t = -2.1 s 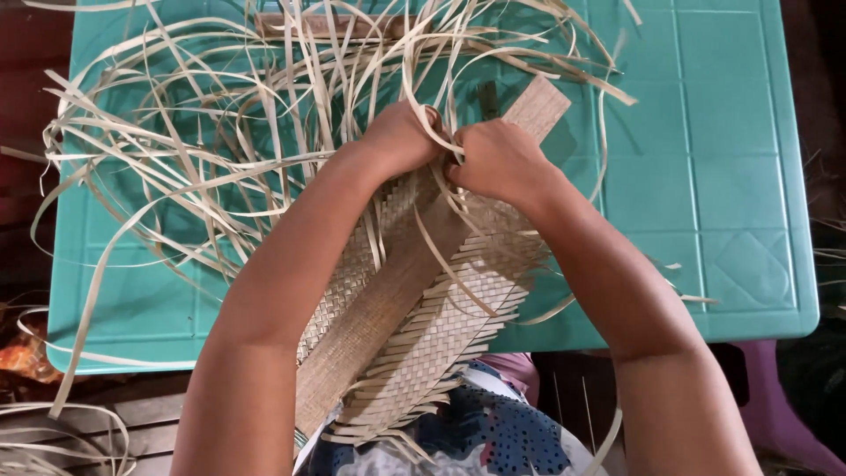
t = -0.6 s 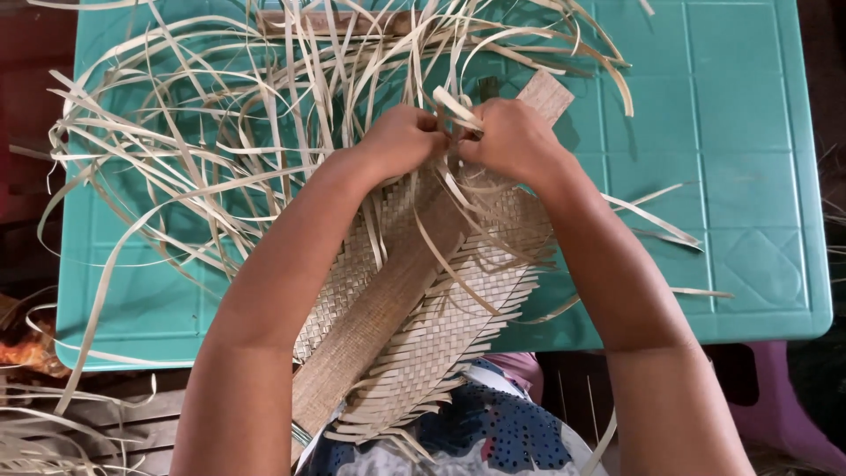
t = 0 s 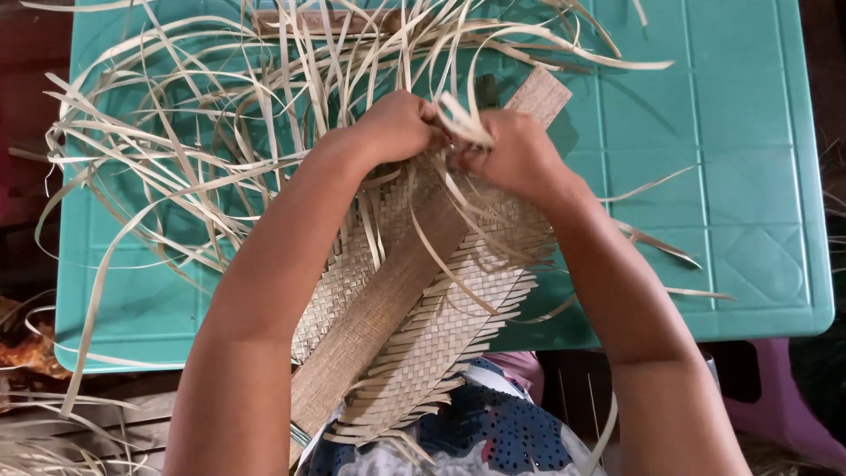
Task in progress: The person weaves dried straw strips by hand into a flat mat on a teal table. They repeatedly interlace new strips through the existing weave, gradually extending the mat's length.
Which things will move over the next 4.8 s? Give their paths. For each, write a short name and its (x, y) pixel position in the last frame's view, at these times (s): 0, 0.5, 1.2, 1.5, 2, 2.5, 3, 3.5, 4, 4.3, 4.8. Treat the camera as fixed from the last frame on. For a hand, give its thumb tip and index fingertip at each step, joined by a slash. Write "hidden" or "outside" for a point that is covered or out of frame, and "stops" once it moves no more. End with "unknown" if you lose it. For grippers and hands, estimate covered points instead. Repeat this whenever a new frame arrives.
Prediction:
bunch of dried straw strips: (461, 124) (466, 139) (472, 58) (462, 96) (466, 95) (465, 118) (466, 149) (477, 138) (463, 150) (476, 137) (487, 86)
right hand: (457, 159)/(467, 156) (460, 169)/(466, 158) (484, 17)/outside (457, 140)/(495, 132) (459, 142)/(470, 144) (457, 165)/(454, 149) (468, 183)/(504, 188) (474, 181)/(497, 201) (477, 182)/(493, 188) (486, 180)/(496, 187) (472, 115)/(467, 123)

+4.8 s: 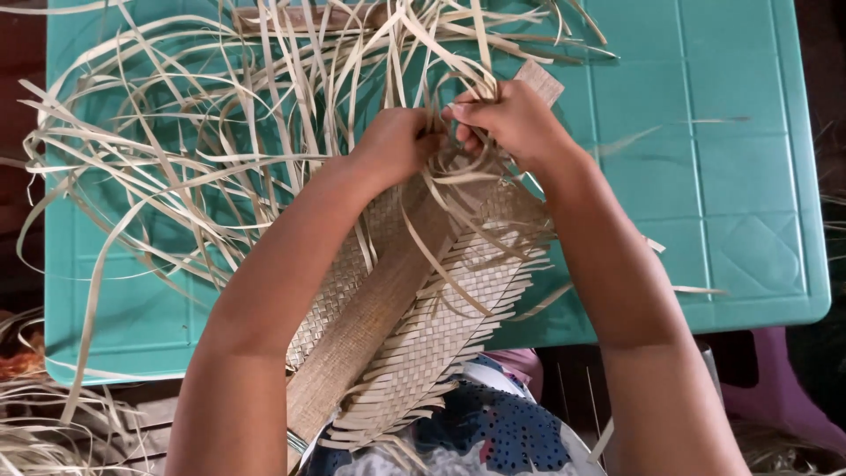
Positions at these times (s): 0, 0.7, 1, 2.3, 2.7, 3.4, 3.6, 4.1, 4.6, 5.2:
bunch of dried straw strips: (473, 82) (596, 83) (484, 61) (415, 128) (410, 130) (405, 135) (407, 137) (417, 141) stops
left hand: (436, 140)/(437, 154) (436, 140)/(412, 156) (440, 143)/(421, 157) (388, 150)/(382, 162) (385, 142)/(368, 161) (373, 151)/(374, 147) (382, 150)/(387, 147) (395, 150)/(406, 161) (392, 142)/(395, 146) (390, 148)/(394, 151)
right hand: (459, 114)/(453, 122) (486, 81)/(489, 70) (472, 146)/(471, 129) (405, 148)/(408, 136) (401, 146)/(434, 140) (410, 147)/(408, 138) (408, 147)/(407, 137) (406, 143)/(419, 140) (406, 150)/(428, 140) (413, 148)/(429, 141)

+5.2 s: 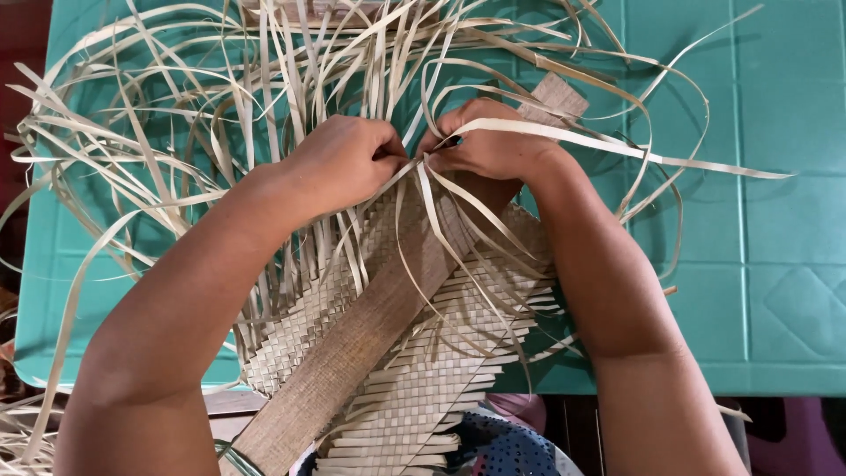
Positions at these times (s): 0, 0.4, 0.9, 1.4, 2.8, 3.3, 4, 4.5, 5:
bunch of dried straw strips: (426, 153) (423, 155) (420, 154) (428, 154) (452, 139) (469, 57) (445, 120) (442, 134) (459, 142)
left hand: (396, 162)/(400, 166) (396, 164)/(398, 167) (394, 168)/(397, 170) (412, 163)/(407, 160) (437, 158)/(437, 149) (455, 159)/(421, 171) (455, 175)/(448, 164) (461, 172)/(412, 162) (465, 169)/(445, 178)
right hand: (420, 164)/(439, 157) (424, 163)/(444, 159) (425, 164)/(430, 157) (426, 165)/(429, 154) (444, 143)/(456, 128) outside (459, 145)/(465, 121) (602, 226)/(613, 195) (469, 160)/(481, 143)

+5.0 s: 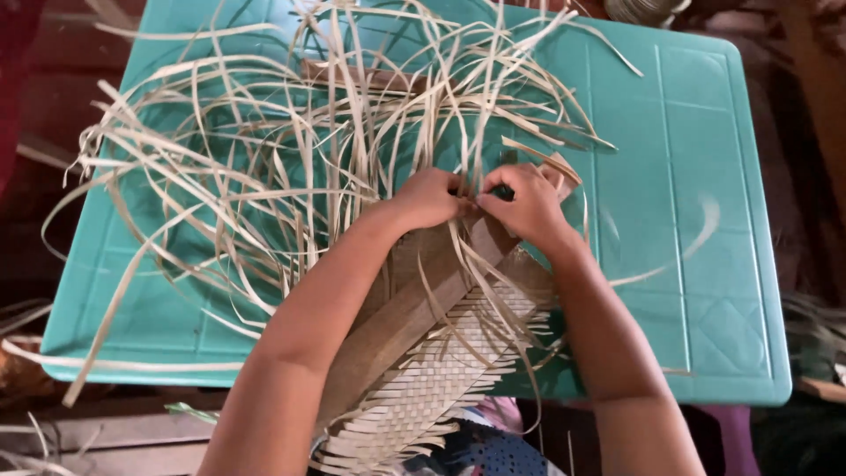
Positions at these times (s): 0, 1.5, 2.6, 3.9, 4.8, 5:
left hand: (478, 206)/(460, 212) (452, 193)/(460, 191) (402, 111)/(372, 135) (467, 190)/(471, 193) (487, 206)/(458, 205) (478, 202)/(459, 204)
right hand: (477, 200)/(487, 188) (487, 198)/(479, 196) (484, 191)/(482, 203) (485, 194)/(494, 202) (485, 192)/(488, 201) (490, 188)/(486, 199)

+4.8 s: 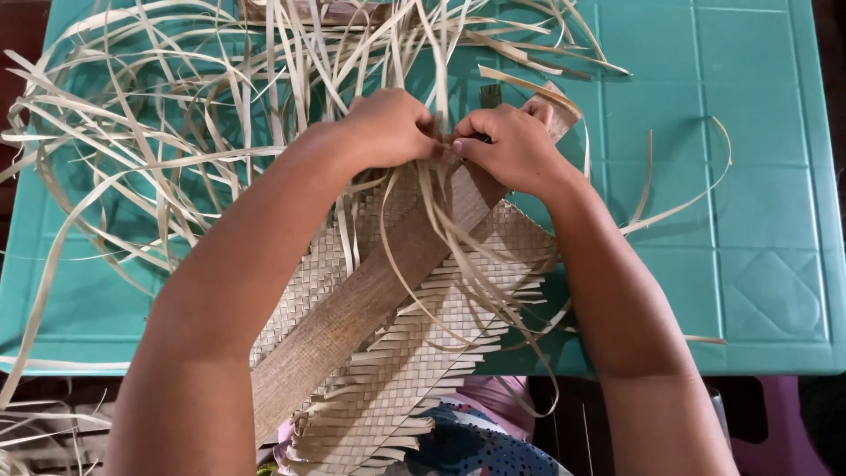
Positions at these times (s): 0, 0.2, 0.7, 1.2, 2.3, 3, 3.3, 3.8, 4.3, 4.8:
left hand: (458, 155)/(425, 158) (449, 152)/(425, 156) (445, 152)/(421, 154) (444, 143)/(417, 149) (443, 154)/(441, 123) (444, 133)/(443, 142) (430, 146)/(431, 153) (432, 141)/(435, 141) (439, 142)/(438, 146) (449, 116)/(411, 109)

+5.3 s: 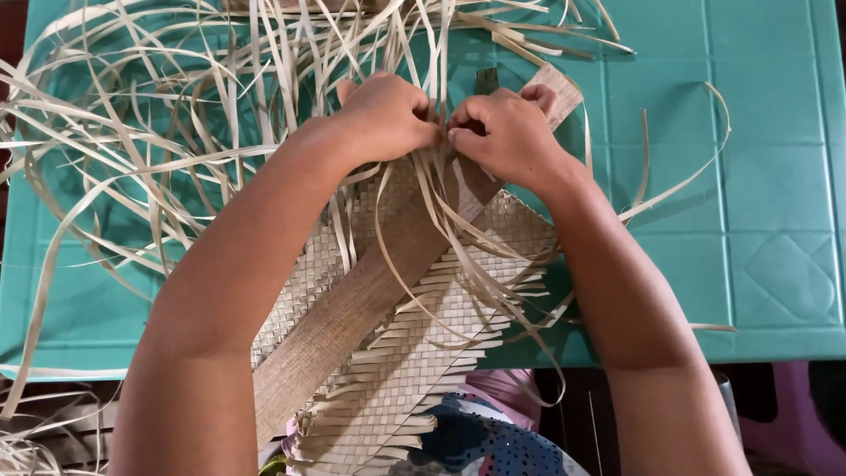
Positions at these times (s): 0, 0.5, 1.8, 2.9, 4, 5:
bunch of dried straw strips: (440, 124) (438, 125) (435, 111) (428, 112) (432, 126) (432, 112)
left hand: (442, 138)/(407, 140) (451, 131)/(424, 143) (441, 133)/(416, 151) (444, 128)/(409, 152) (419, 132)/(419, 139) (414, 126)/(397, 158)
right hand: (456, 129)/(459, 141) (456, 146)/(452, 132) (446, 119)/(450, 119) (439, 116)/(447, 108) (443, 135)/(458, 137) (420, 142)/(433, 127)

